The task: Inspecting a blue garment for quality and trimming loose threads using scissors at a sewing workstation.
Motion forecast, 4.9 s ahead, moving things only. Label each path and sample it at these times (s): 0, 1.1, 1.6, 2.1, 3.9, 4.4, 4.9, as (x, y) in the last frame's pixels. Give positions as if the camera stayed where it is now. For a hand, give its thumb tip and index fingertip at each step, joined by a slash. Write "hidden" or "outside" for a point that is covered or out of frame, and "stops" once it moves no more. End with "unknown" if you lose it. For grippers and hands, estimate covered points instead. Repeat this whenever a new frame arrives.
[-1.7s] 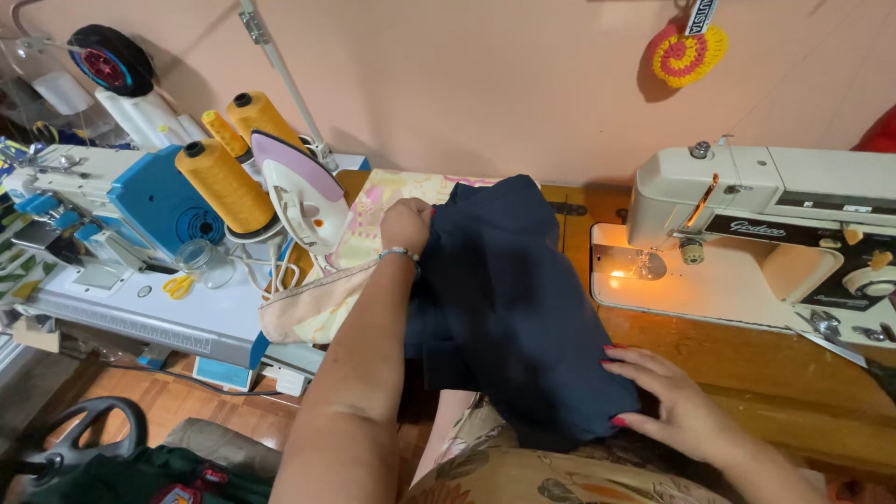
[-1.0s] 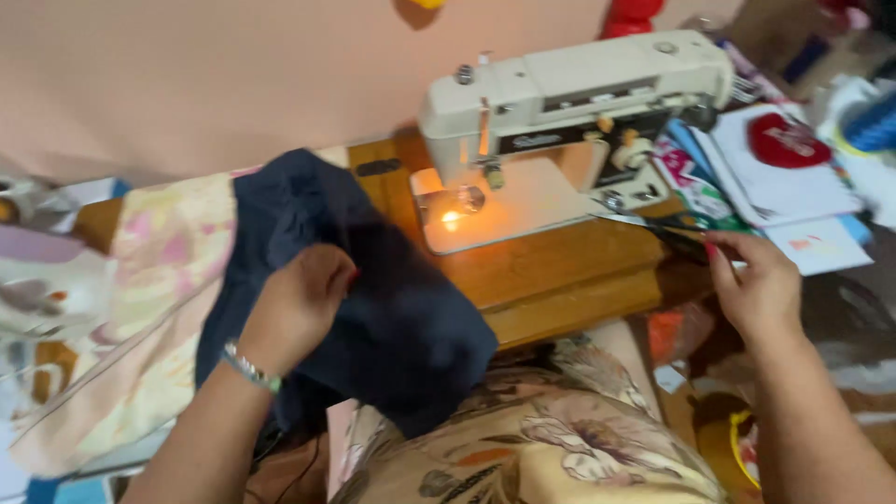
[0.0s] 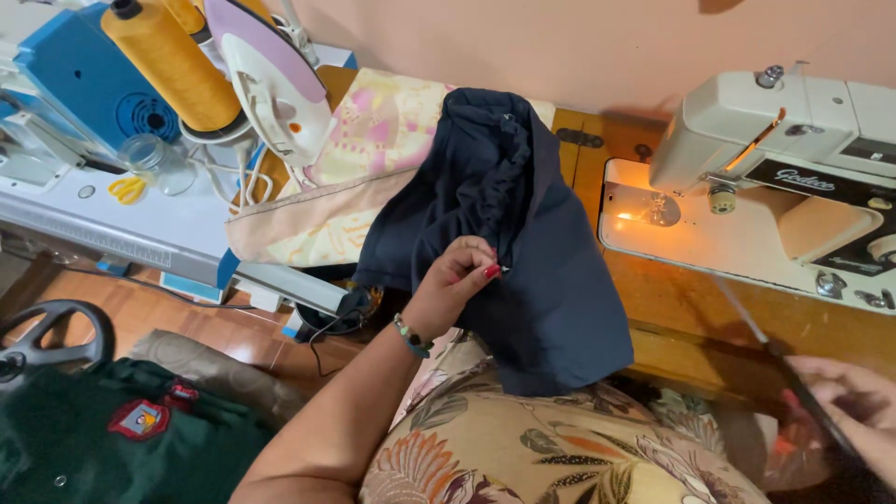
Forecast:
navy blue shorts: (504, 245) (488, 238) (501, 229) (501, 229) (500, 166) (475, 208) (483, 200)
large black-handled scissors: (791, 378) (552, 327) hidden hidden hidden outside outside
left hand: (495, 269)/(494, 272) (476, 294)/(479, 297) (318, 270)/(316, 275) (317, 289)/(315, 297) outside (362, 242)/(340, 217) (347, 252)/(323, 243)
right hand: (778, 405)/(769, 357) (576, 346)/(557, 334) unknown

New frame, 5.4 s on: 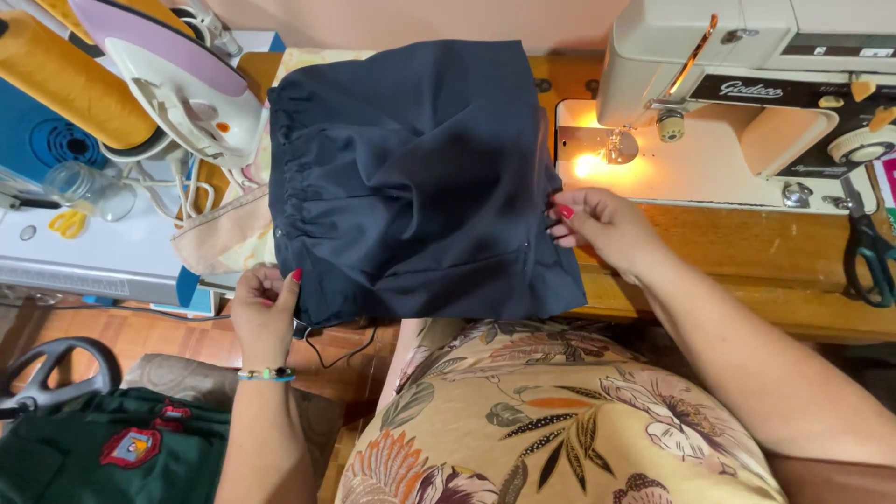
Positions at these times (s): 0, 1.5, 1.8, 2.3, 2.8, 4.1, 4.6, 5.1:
navy blue shorts: (417, 185) (416, 189) (417, 193) (416, 190) (414, 185) (402, 198) stops
left hand: (293, 272)/(281, 277) (301, 271)/(277, 260) (368, 293)/(361, 279) (528, 283)/(500, 268) (504, 292)/(502, 288) (505, 292)/(499, 283) (503, 292)/(497, 283) (498, 288)/(500, 279)
right hand: (564, 214)/(555, 201) (537, 265)/(534, 191) (545, 251)/(539, 198) (540, 250)/(538, 209) (520, 283)/(507, 277) (527, 276)/(524, 280) stops

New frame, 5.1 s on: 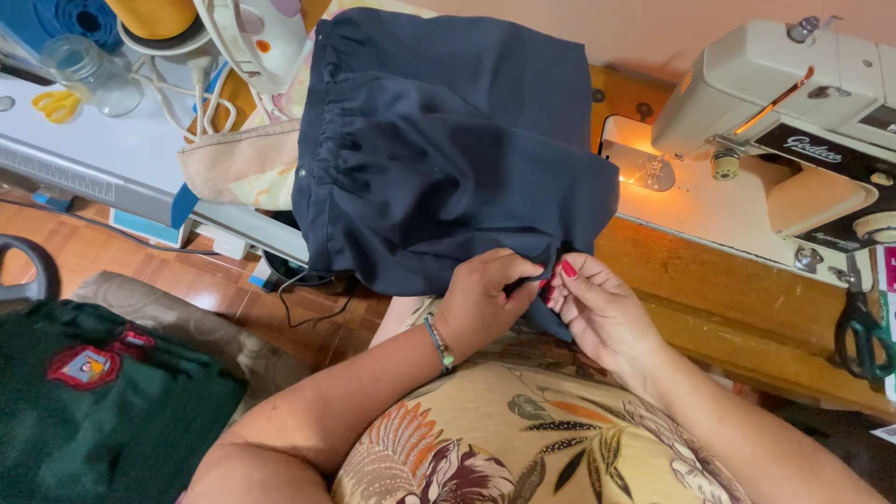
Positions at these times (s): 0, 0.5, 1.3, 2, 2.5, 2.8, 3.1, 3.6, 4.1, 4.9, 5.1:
navy blue shorts: (454, 164) (454, 164) (454, 164) (455, 164) (464, 163) (471, 171) (482, 170) (478, 180) (486, 184) (508, 195) (567, 178)
left hand: (537, 277)/(542, 268) (541, 280)/(541, 269) (540, 280)/(543, 274) (540, 281)/(538, 271) (549, 290)/(540, 278) (523, 288)/(524, 278) (483, 266)/(484, 254) (316, 210)/(291, 195) (331, 198)/(310, 185) (284, 31)/(294, 27) outside
right hand: (565, 267)/(558, 273) (564, 277)/(563, 275) (559, 269)/(553, 272) (546, 276)/(547, 268) (568, 270)/(564, 285) (571, 282)/(578, 236) (595, 285)/(607, 260) (595, 327)/(612, 282) (607, 335)/(611, 302) (817, 221)/(825, 197) outside

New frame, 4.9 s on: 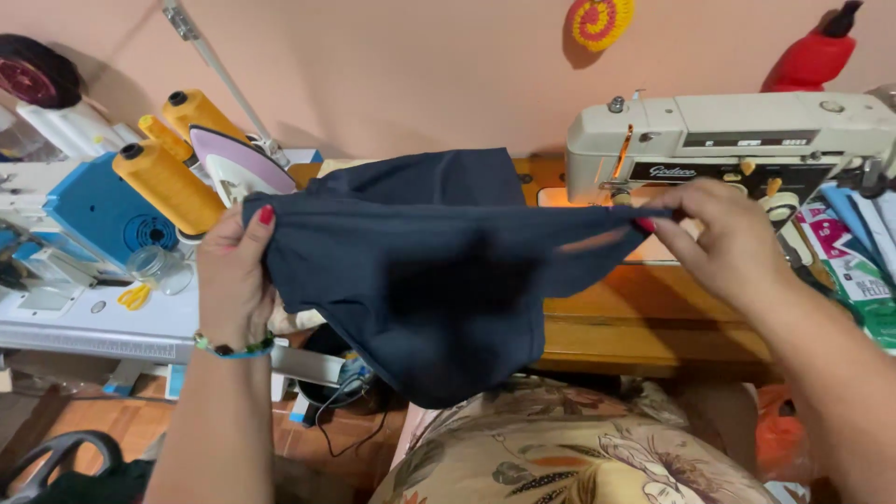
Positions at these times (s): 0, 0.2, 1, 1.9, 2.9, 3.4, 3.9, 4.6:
navy blue shorts: (427, 266) (444, 243) (446, 270) (433, 255) (391, 273) (324, 154) (503, 241) (530, 283)
left hand: (269, 211)/(276, 207) (220, 157)/(217, 148) (526, 228)/(522, 177) (518, 293)/(508, 274) (174, 124)/(189, 170) outside outside (354, 171)/(363, 183)
right hand: (650, 225)/(646, 208) (671, 147)/(673, 134) (529, 201)/(537, 207) (519, 292)/(524, 276) (528, 214)/(527, 205) unknown

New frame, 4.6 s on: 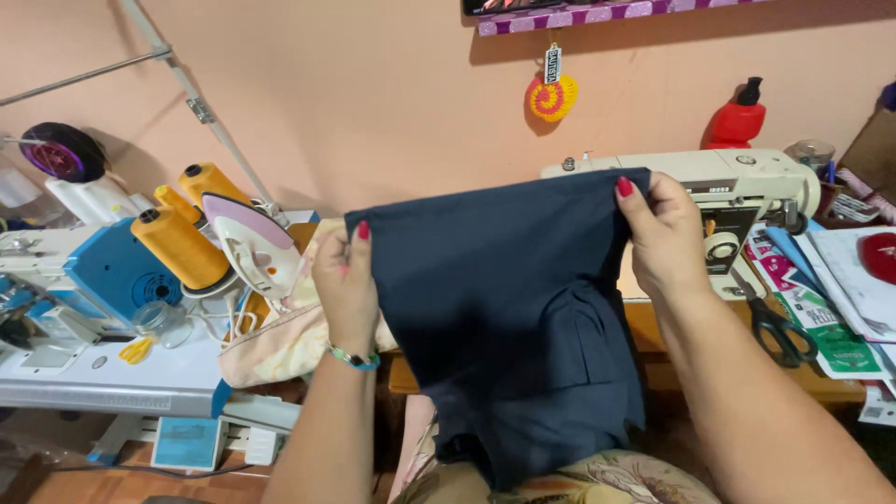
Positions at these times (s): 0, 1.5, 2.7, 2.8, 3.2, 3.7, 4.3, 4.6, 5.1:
navy blue shorts: (504, 315) (535, 348) (575, 335) (572, 321) (583, 325) (574, 333) (563, 338) (552, 335) (545, 338)
left hand: (352, 224)/(359, 234) (412, 303)/(426, 311) (613, 344)/(603, 333) (612, 356)/(602, 339) (596, 330)/(582, 339) (589, 318)/(574, 336) (586, 308)/(567, 326) (583, 296)/(583, 323) (584, 300)/(583, 315)
right hand: (622, 181)/(623, 185) (638, 276)/(641, 285) (627, 322)/(638, 339) (637, 321)/(635, 334) outside outside (839, 244)/(847, 248) (619, 293)/(623, 295) (608, 298)/(614, 296)

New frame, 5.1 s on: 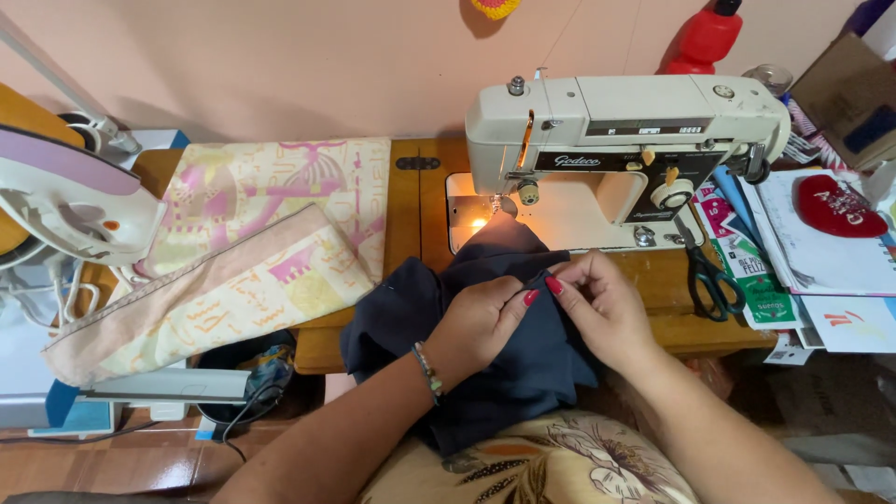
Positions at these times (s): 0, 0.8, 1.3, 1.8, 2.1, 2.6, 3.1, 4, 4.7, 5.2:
navy blue shorts: (476, 336) (478, 338) (478, 338) (478, 339) (477, 338) (477, 339) (479, 339) (508, 332) (520, 334) (510, 328)
left hand: (525, 292)/(523, 308) (527, 308)/(530, 306) (520, 305)/(538, 317) (513, 303)/(520, 316) (517, 308)/(524, 302) (523, 311)/(536, 301) (523, 310)/(539, 302) (499, 306)/(492, 290) (487, 321)/(481, 320) (493, 319)/(484, 323)
right hand: (553, 283)/(560, 279) (544, 287)/(550, 283) (550, 286)/(553, 282) (550, 299)/(555, 294) (551, 298)/(552, 294) (553, 291)/(558, 287) (561, 301)/(558, 288) (644, 260)/(641, 255) (857, 216)/(852, 208) (865, 208)/(860, 196)

